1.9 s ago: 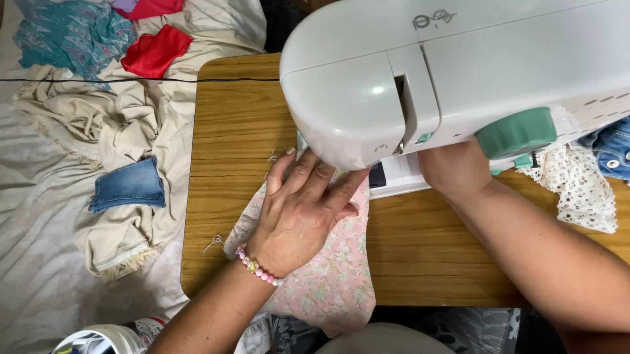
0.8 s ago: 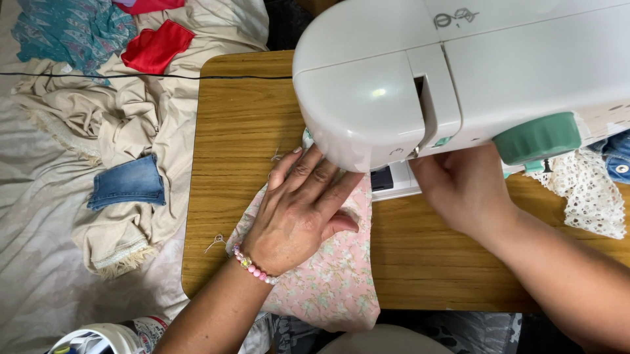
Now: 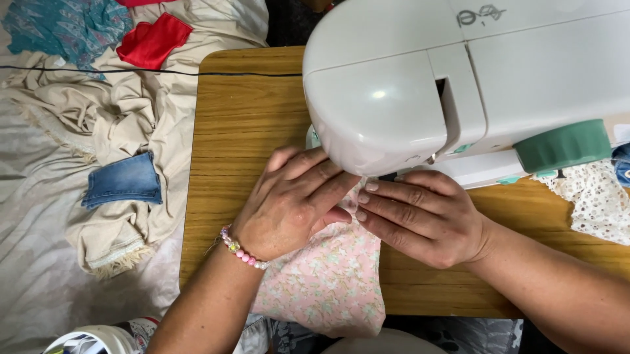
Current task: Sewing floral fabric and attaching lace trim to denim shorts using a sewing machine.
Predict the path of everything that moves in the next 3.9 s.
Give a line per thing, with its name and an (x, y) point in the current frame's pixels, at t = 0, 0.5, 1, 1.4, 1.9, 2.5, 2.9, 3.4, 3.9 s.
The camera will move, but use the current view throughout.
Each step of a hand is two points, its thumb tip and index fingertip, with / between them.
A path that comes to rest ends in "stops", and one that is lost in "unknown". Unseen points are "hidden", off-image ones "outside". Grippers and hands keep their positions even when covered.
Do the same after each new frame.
left hand: (351, 214)/(357, 174) (351, 218)/(355, 175) (361, 223)/(354, 174) (356, 240)/(359, 180) (360, 243)/(361, 175) (363, 240)/(356, 176) (360, 239)/(357, 170) (352, 248)/(360, 175) (355, 242)/(355, 172)
right hand: (374, 223)/(361, 218) (376, 221)/(361, 216) (378, 221)/(362, 213) (381, 221)/(362, 211) (383, 216)/(364, 208) (385, 212)/(364, 201) (386, 213)/(364, 200) (380, 217)/(364, 213) (381, 213)/(365, 209)

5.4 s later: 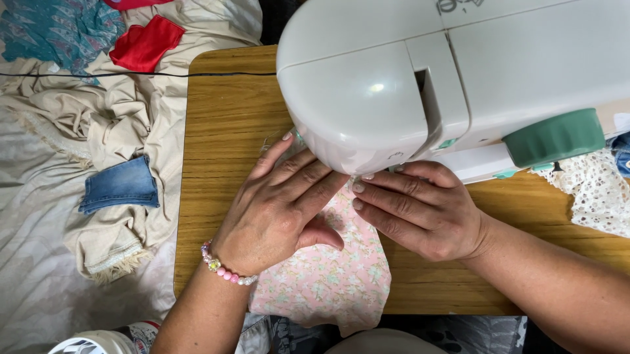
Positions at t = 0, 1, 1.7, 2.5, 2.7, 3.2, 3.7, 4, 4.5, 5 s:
pink floral fabric piece: (322, 250) (324, 252) (325, 249) (326, 244) (325, 245) (330, 231) stops
left hand: (347, 246)/(346, 175) (349, 255)/(348, 178) (348, 246)/(346, 173) (347, 240)/(343, 166) (346, 239)/(342, 165) (352, 263)/(356, 180) (352, 253)/(353, 174) (352, 250)/(352, 172) (353, 247)/(347, 171) (353, 242)/(343, 169)
right hand: (372, 215)/(357, 209) (371, 213)/(357, 205) (375, 212)/(359, 205) (376, 213)/(359, 204) (378, 215)/(360, 203) (380, 214)/(360, 201) (378, 213)/(361, 200) (382, 215)/(361, 200) (385, 215)/(359, 199) (389, 216)/(360, 200)

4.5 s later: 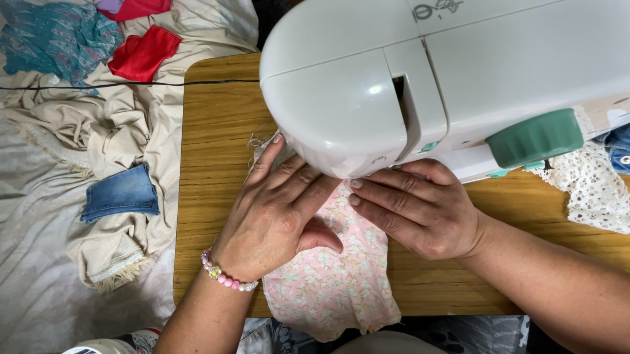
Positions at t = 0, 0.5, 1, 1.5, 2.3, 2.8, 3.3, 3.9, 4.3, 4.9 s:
pink floral fabric piece: (325, 231) (323, 231) (324, 230) (324, 227) (319, 228) (315, 226) (311, 224) (309, 223) (308, 220) (306, 212)
left hand: (348, 249)/(339, 174) (347, 245)/(336, 172) (348, 264)/(344, 182) (350, 255)/(342, 174) (346, 245)/(333, 175) (341, 240)/(330, 167) (335, 236)/(331, 160) (348, 259)/(341, 176) (346, 253)/(337, 174) (344, 245)/(332, 171)

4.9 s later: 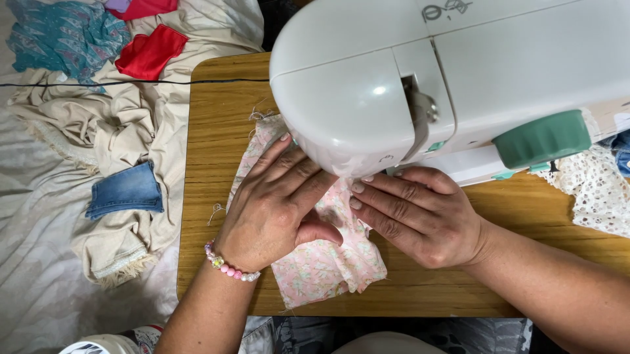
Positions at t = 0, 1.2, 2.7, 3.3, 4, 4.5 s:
pink floral fabric piece: (310, 211) (308, 207) (286, 189) (291, 182) (289, 173) (289, 167)
left hand: (347, 245)/(336, 171) (350, 251)/(336, 161) (348, 225)/(344, 214) (342, 220)/(351, 210) (361, 210)/(359, 204) (348, 210)/(354, 193)
right hand: (376, 225)/(354, 206) (375, 222)/(355, 205) (364, 221)/(363, 213) (378, 216)/(368, 214) stops

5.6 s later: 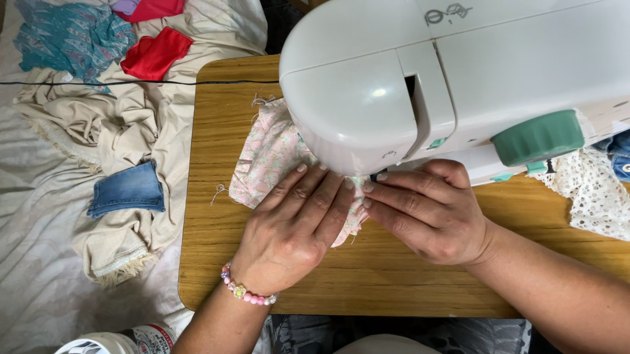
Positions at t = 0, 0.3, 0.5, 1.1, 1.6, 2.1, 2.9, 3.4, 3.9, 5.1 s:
pink floral fabric piece: (287, 162) (288, 162) (287, 160) (287, 159) (285, 157) (282, 156) (279, 155) (278, 154) (277, 152) (273, 149)
left hand: (334, 206)/(351, 185) (332, 205)/(350, 184) (331, 204)/(350, 183) (346, 207)/(357, 187) (339, 205)/(354, 185) (336, 203)/(352, 183) (330, 201)/(350, 177) (332, 201)/(351, 174) (349, 205)/(348, 171) (366, 231)/(347, 168)
right hand: (376, 213)/(369, 208) (373, 210)/(367, 205) (374, 209)/(366, 205) (364, 208)/(364, 202) (363, 211)/(366, 197) (362, 209)/(365, 191) (365, 208)/(367, 188) (367, 207)/(368, 184) (367, 206)/(366, 178) (364, 214)/(372, 184)

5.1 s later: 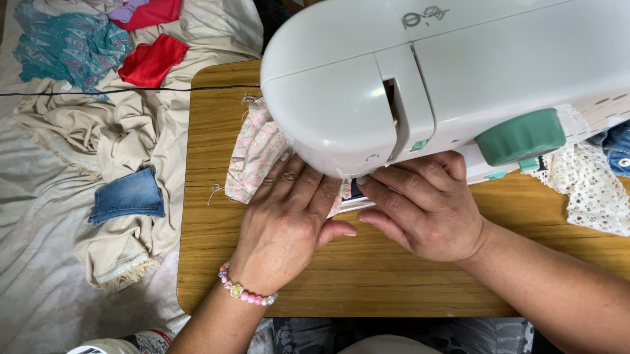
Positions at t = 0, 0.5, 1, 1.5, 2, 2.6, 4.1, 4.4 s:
pink floral fabric piece: (266, 153) (263, 149) (263, 149) (261, 147) (260, 146) (259, 144) (244, 131) (229, 152)
left hand: (361, 232)/(340, 170) (359, 232)/(336, 168) (361, 234)/(336, 165) (360, 232)/(332, 162) (364, 231)/(329, 158) (357, 224)/(327, 151) (297, 150)/(288, 165) (217, 142)/(213, 156)
right hand: (358, 216)/(365, 186) (359, 218)/(366, 188) (357, 217)/(366, 188) (357, 217)/(364, 189) (357, 216)/(364, 187) (359, 217)/(362, 187) (378, 139)/(377, 131) (379, 175)/(378, 170)

